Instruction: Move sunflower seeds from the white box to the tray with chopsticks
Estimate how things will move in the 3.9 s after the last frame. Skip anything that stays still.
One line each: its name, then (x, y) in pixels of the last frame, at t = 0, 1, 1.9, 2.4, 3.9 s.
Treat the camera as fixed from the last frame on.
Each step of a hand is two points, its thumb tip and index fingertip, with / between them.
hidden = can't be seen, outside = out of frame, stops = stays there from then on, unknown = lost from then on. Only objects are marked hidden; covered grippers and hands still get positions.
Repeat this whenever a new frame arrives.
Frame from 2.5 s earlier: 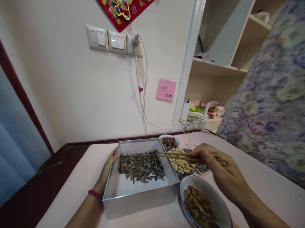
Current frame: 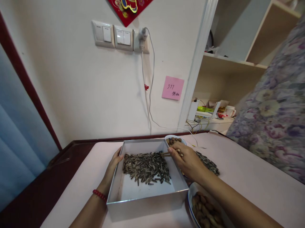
pair of wooden chopsticks: (169, 153) (242, 155) (170, 153) (193, 155) (166, 160)
right hand: (170, 149)/(172, 156) (258, 154)/(247, 153) (171, 147)/(175, 155) (202, 151)/(196, 155) (168, 152)/(168, 161)

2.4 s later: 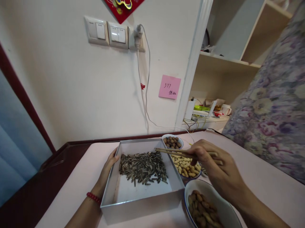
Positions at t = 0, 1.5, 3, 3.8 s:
pair of wooden chopsticks: (189, 155) (162, 161) (174, 155) (227, 147)
right hand: (197, 150)/(191, 155) (164, 152)/(164, 161) (182, 149)/(176, 155) (244, 142)/(229, 142)

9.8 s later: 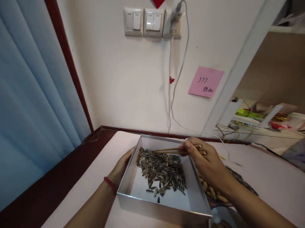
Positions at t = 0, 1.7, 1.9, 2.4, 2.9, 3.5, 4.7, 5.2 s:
pair of wooden chopsticks: (177, 151) (195, 171) (203, 173) hidden hidden (180, 182) (177, 164) (167, 163)
left hand: (138, 150)/(143, 145) (142, 140)/(143, 129) (144, 145)/(143, 134) (142, 149)/(142, 137) (140, 151)/(142, 138) (148, 164)/(152, 153) (146, 161)/(156, 157) (145, 162)/(156, 158)
right hand: (185, 144)/(181, 151) (201, 165)/(203, 178) (212, 168)/(210, 180) unknown

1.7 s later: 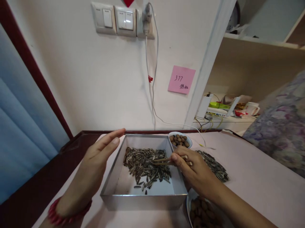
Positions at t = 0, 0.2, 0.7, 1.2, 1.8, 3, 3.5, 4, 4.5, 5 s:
pair of wooden chopsticks: (171, 161) (176, 162) hidden hidden (158, 173) (155, 158) (147, 159) (193, 163) (268, 168) (203, 161)
left hand: (120, 141)/(122, 131) (126, 146)/(126, 136) (125, 150)/(126, 138) (124, 152)/(126, 139) (131, 164)/(136, 152) (130, 161)/(140, 155) (129, 161)/(139, 157) (130, 161)/(139, 155) (133, 160)/(140, 152) (133, 159)/(140, 153)
right hand: (174, 155)/(178, 166) (182, 156)/(182, 167) unknown

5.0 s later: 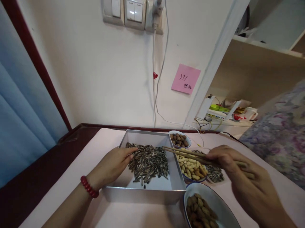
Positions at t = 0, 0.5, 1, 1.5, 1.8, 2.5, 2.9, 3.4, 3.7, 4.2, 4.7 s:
pair of wooden chopsticks: (206, 159) (167, 148) (162, 146) (196, 150) (266, 156) (172, 148) (151, 142) (159, 142) (191, 146) (254, 155) (176, 146)
left hand: (135, 154)/(140, 148) (126, 142)/(124, 129) (126, 146)/(128, 134) (125, 145)/(128, 134) (127, 144)/(128, 134) (125, 146)/(129, 135) (125, 146)/(129, 136) (124, 146)/(129, 136) (126, 145)/(130, 135) (128, 143)/(130, 133) (125, 146)/(129, 136)
right hand: (221, 158)/(210, 159) (173, 144)/(173, 152) (165, 140)/(166, 147) (208, 148)/(199, 150) (290, 157)/(271, 154) (180, 145)/(174, 148) (155, 135)/(154, 141) (167, 132)/(164, 138) unknown

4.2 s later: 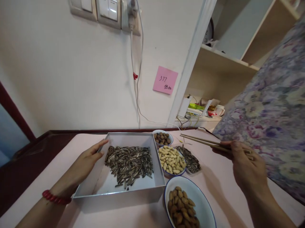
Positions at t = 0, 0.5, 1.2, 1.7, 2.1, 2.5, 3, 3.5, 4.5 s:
pair of wooden chopsticks: (217, 146) (154, 146) (137, 146) (150, 147) (137, 148) (155, 146) (214, 150) (203, 150) (129, 146)
left hand: (106, 149)/(109, 138) (103, 153)/(108, 141) (102, 153)/(108, 142) (103, 153)/(109, 141) (103, 153)/(109, 142) (104, 152)/(109, 141) (105, 148)/(109, 139) (106, 148)/(109, 139) (102, 154)/(109, 143)
right hand: (231, 142)/(224, 142) (162, 140)/(158, 143) (140, 137)/(141, 143) (157, 139)/(154, 143) (141, 140)/(142, 147) (165, 137)/(160, 142) (228, 149)/(220, 148) (212, 147)/(207, 149) (133, 138)/(133, 144)

